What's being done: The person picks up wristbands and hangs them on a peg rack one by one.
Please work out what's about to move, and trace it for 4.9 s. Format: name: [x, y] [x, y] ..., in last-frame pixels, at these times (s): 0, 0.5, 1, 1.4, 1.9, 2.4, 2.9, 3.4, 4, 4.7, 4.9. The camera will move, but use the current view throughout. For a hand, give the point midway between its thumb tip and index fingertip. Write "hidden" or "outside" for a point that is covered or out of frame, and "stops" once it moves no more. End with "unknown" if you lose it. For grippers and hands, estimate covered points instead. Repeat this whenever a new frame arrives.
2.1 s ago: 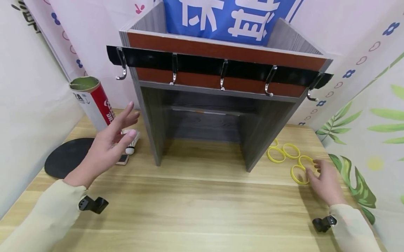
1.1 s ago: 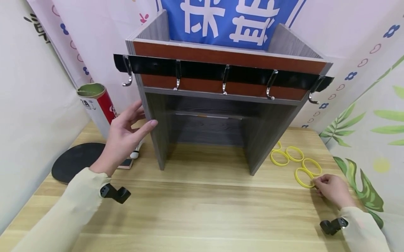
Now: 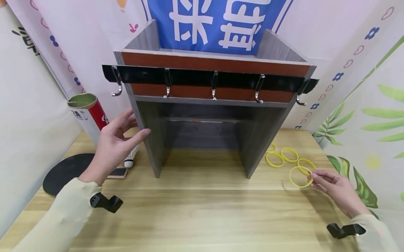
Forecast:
yellow wristband: [300, 177] [279, 185] [219, 189] [178, 168] [128, 126] [115, 107] [118, 111] [122, 107] stops
right hand: [305, 174] [281, 180] [223, 179] [186, 161] [146, 125] [132, 112] [132, 123] [158, 150] [239, 184] [307, 163] [312, 163]

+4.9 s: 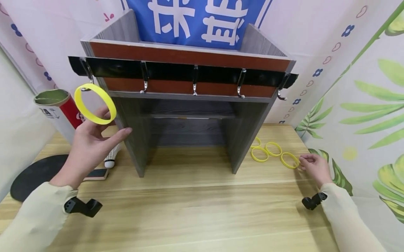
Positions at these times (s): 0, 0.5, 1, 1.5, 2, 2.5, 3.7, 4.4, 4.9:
yellow wristband: [290, 160] [290, 160] [292, 161] [294, 161] [295, 160] [293, 155] [229, 167] [184, 148] [159, 129]
right hand: [294, 157] [292, 161] [293, 160] [295, 161] [297, 161] [298, 156] [235, 160] [195, 141] [172, 127]

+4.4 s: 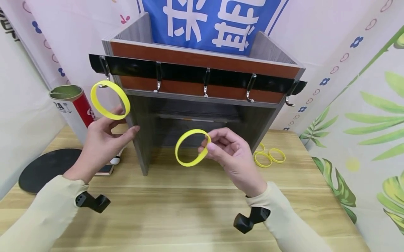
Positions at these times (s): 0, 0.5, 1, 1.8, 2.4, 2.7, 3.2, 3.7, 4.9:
yellow wristband: [193, 148] [170, 127] [158, 103] stops
right hand: [202, 142] [182, 126] [171, 109] [166, 125] [196, 159] [234, 161] [285, 144] [280, 153] [284, 156]

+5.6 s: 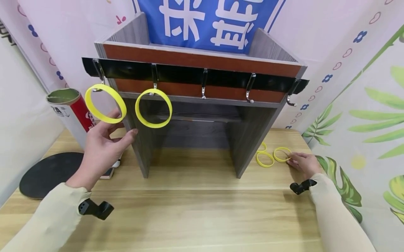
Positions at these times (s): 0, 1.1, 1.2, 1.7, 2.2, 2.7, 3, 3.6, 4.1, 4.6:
yellow wristband: [283, 155] [301, 125] [306, 122] [325, 123] [270, 147] [212, 140] [202, 123] [200, 106] stops
right hand: [281, 154] [305, 127] [311, 124] [330, 122] [278, 140] [224, 135] [215, 120] [212, 112] [208, 119] [209, 127]

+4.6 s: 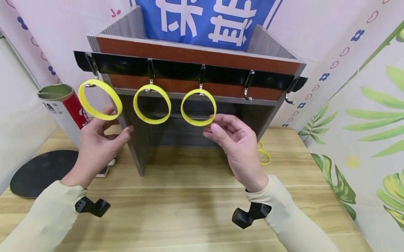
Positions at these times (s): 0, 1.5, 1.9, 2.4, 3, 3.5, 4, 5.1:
yellow wristband: [263, 157] [263, 157] [263, 157] [263, 157] [263, 157] [264, 157] [274, 156] [266, 158]
right hand: [206, 125] [266, 153] [263, 158] [264, 157] [263, 154] [265, 155] [274, 154] [270, 147]

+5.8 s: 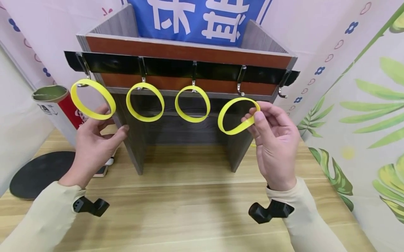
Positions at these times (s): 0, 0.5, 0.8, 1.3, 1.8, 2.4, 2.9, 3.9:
yellow wristband: [239, 116] [235, 107] [235, 107] [233, 109] [233, 106] [237, 106] stops
right hand: [250, 109] [247, 102] [245, 105] [238, 115] [235, 121] [273, 116] [270, 123] [254, 143]

